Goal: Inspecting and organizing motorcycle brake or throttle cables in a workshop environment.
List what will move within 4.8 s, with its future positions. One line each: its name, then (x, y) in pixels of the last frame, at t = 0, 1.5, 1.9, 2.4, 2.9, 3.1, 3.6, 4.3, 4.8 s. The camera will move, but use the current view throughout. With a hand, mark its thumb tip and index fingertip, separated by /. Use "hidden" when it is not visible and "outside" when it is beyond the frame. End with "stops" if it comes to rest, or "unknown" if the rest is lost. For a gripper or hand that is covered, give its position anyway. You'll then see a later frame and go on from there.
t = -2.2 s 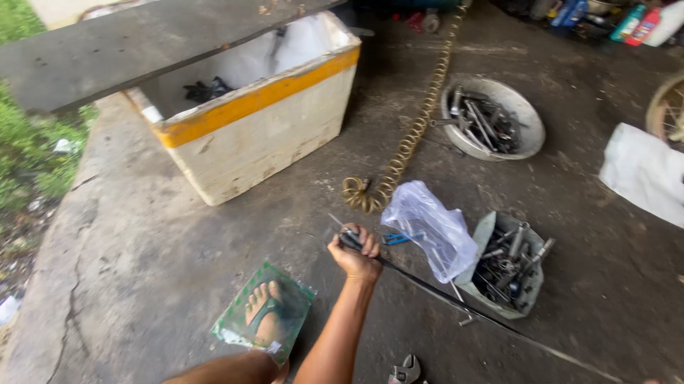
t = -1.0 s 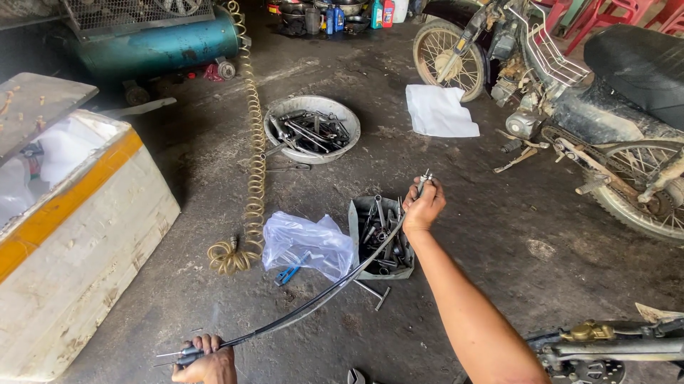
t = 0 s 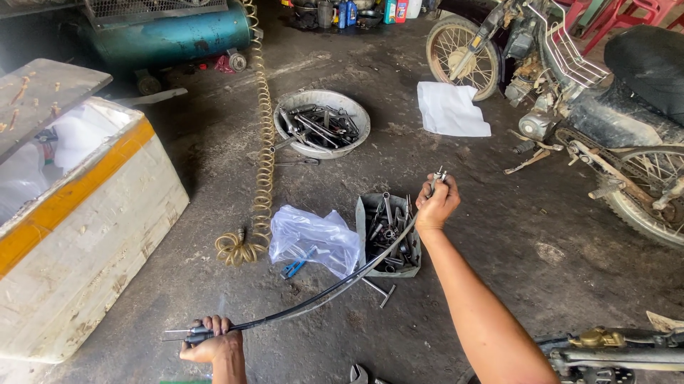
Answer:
glossy black control cable: (340, 284) (337, 286) (336, 287) (336, 286) (336, 286) (336, 286) (337, 286) (337, 287) (364, 273)
worn grey control cable: (342, 289) (339, 293) (338, 293) (338, 292) (338, 293) (338, 292) (339, 292) (339, 292) (365, 278)
right hand: (439, 180)/(430, 178) (431, 177)/(427, 180) (432, 177)/(428, 182) (431, 177)/(427, 182) (430, 177)/(427, 182) (430, 177)/(427, 181) (430, 177)/(427, 181) (431, 177)/(430, 183) (483, 189)/(480, 191)

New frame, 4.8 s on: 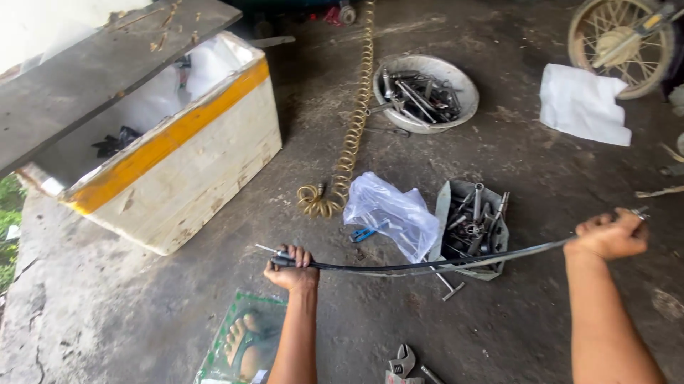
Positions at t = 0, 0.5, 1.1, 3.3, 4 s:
glossy black control cable: (449, 262) (468, 286) (467, 292) (454, 293) (461, 308)
worn grey control cable: (449, 268) (472, 290) (472, 297) (462, 297) (412, 296)
left hand: (267, 258)/(282, 250) (282, 253)/(299, 245) (278, 249)/(300, 239) (290, 229)/(302, 213) (297, 239)/(300, 240)
right hand: (627, 210)/(622, 212) (653, 269)/(645, 271) (640, 284)/(635, 288) (640, 305)/(639, 308) (608, 299)/(603, 309)

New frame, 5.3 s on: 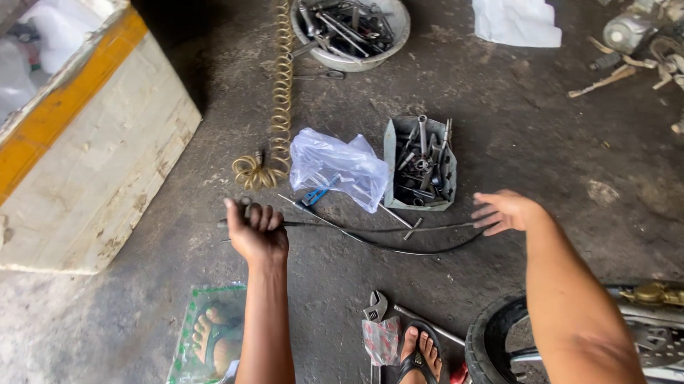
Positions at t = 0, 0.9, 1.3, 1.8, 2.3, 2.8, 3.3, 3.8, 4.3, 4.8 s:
worn grey control cable: (374, 230) (493, 377) (443, 316) (289, 199) (328, 209) (343, 245) (339, 251) (345, 251) stops
left hand: (225, 201)/(247, 205) (334, 217)/(364, 250) (258, 65)/(306, 95) (91, 91)/(94, 114) (243, 159)/(250, 154) (316, 203)/(315, 186) (314, 211)/(313, 201) (316, 213)/(315, 205) (315, 213)/(316, 203) (299, 202)/(318, 204)
right hand: (476, 195)/(478, 204) (430, 231)/(449, 249) (366, 205)/(369, 233) (391, 198)/(395, 191) (410, 105)/(410, 98) (320, 161)/(313, 156) (307, 176)/(306, 171) (324, 137)/(328, 138) (334, 131)/(333, 127) (334, 129)/(330, 125)

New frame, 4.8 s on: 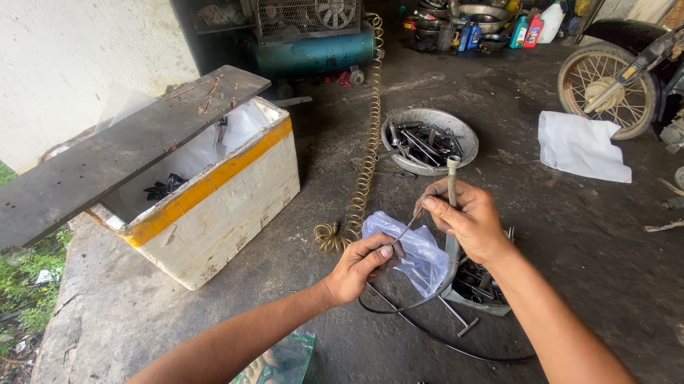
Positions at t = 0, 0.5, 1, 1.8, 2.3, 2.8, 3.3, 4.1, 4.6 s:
worn grey control cable: (423, 301) (427, 307) (427, 304) (402, 313) (381, 300) (362, 307) (363, 346) (376, 363) (362, 290)
left hand: (389, 250)/(401, 257) (397, 261)/(397, 253) (395, 261)/(393, 251) (388, 252)/(385, 236) (370, 228)/(365, 213) (379, 238)/(373, 197) (374, 240)/(392, 212) (375, 261)/(369, 265) (372, 243)/(370, 227)
right hand: (429, 201)/(425, 198) (431, 195)/(431, 195) (432, 194)/(431, 193) (392, 229)/(391, 224) (393, 232)/(382, 224) (385, 234)/(384, 221) (390, 243)/(400, 243) (390, 254)/(381, 238) (396, 240)/(389, 230)

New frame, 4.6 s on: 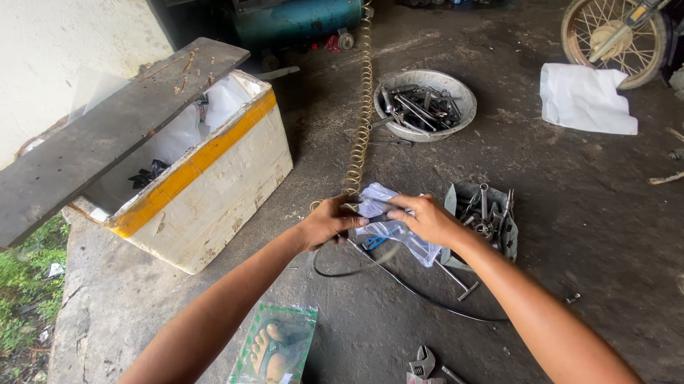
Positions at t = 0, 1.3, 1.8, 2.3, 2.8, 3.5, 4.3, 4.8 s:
glossy black control cable: (449, 309) (449, 309) (449, 309) (449, 309) (471, 321) (465, 324) (453, 316) (454, 315)
worn grey control cable: (358, 271) (477, 324) (475, 326) (471, 326) (473, 326) (468, 328) (453, 321) (453, 321)
left hand: (365, 223)/(363, 207) (371, 268)/(366, 269) (370, 268)/(359, 270) (373, 268)/(358, 264) (394, 294)/(411, 283) (397, 298)/(405, 292) stops
right hand: (390, 219)/(383, 208) (603, 324)/(595, 331) (580, 324)/(583, 331) (576, 324)/(582, 331) (567, 321)/(576, 334) (555, 322)/(570, 337) (561, 325)/(576, 326) (543, 315)/(566, 327)

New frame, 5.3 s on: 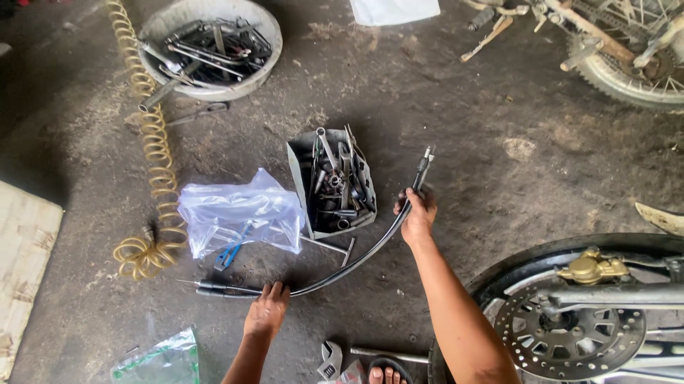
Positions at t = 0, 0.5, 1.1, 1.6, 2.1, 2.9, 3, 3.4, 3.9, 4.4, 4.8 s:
glossy black control cable: (342, 270) (336, 267) (335, 269) (349, 262) (353, 259) (353, 260) (353, 260) (344, 264) (316, 285) stops
worn grey control cable: (345, 273) (339, 270) (338, 270) (351, 263) (356, 258) (355, 257) (355, 257) (345, 262) (318, 284) stops
left hand: (279, 304)/(284, 293) (278, 303)/(284, 290) (284, 301)/(284, 295) (296, 303)/(289, 288) (299, 303)/(295, 288) (294, 306)/(292, 295) (294, 306)/(292, 296) (290, 311)/(289, 299) (281, 316)/(283, 306) stops
right hand: (408, 191)/(412, 187) (400, 167)/(397, 159) (404, 167)/(398, 163) (405, 166)/(401, 161) (405, 166)/(399, 165) (412, 167)/(406, 175) (412, 167)/(406, 175) (394, 169)/(392, 181) (373, 175)/(367, 175) (378, 175)/(367, 182) (382, 176)/(372, 183)

